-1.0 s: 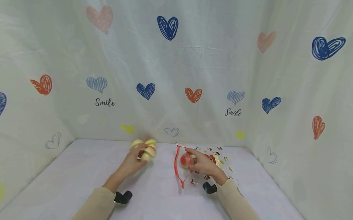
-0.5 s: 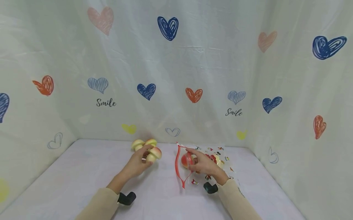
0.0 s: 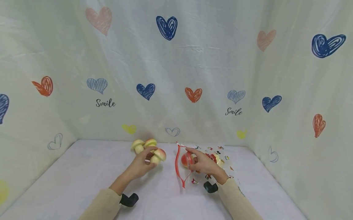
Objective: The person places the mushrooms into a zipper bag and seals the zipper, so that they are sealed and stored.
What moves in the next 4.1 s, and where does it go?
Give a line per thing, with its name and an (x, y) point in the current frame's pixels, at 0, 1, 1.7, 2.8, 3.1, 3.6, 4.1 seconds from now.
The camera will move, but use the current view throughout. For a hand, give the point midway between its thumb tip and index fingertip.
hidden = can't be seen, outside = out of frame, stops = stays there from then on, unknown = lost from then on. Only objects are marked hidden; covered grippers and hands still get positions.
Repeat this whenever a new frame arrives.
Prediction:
toy mushroom with reddish cap: (158, 156) (170, 165) (178, 167) (180, 171) (181, 171) stops
left hand: (155, 158) (167, 167) (176, 168) (177, 172) (178, 172) stops

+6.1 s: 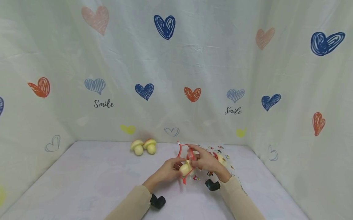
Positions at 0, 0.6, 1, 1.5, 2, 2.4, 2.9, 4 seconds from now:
left hand: (182, 170) (185, 169) (186, 169) (185, 170) (187, 169) (185, 169) (177, 167) (144, 156)

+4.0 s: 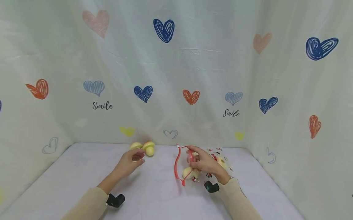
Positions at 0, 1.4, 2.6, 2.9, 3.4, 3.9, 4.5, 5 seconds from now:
pale yellow toy mushroom: (136, 147) (137, 148) (135, 150) (136, 152) (140, 155) (147, 160) (158, 165) (167, 170)
left hand: (142, 158) (137, 149) (135, 151) (135, 152) (140, 156) (146, 162) (158, 168) (168, 172)

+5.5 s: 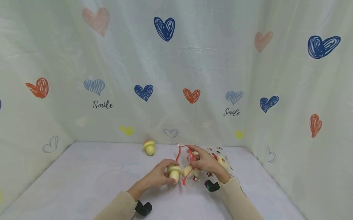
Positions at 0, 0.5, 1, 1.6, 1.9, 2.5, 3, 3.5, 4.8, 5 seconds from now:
pale yellow toy mushroom: (174, 173) (175, 173) (176, 172) (177, 172) (180, 172) (183, 171) (184, 171) stops
left hand: (175, 175) (174, 174) (176, 172) (175, 172) (176, 171) (179, 172) (181, 172) (183, 171) stops

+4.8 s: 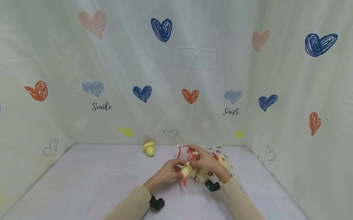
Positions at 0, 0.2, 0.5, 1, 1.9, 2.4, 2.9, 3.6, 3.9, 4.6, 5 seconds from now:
left hand: (183, 172) (184, 172) (185, 171) (187, 172) (185, 171) (177, 168) (169, 162) (158, 152) (154, 149) stops

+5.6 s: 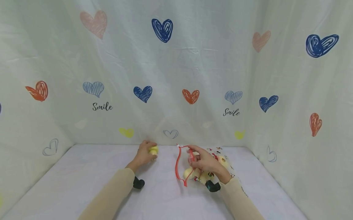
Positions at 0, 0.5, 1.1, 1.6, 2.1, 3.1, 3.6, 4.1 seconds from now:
yellow toy mushroom: (153, 150) (153, 152) (156, 156) (161, 162) (165, 167) (173, 172) (177, 175) (178, 172)
left hand: (154, 152) (153, 153) (155, 157) (162, 163) (165, 169) (172, 173) (176, 175) (174, 172)

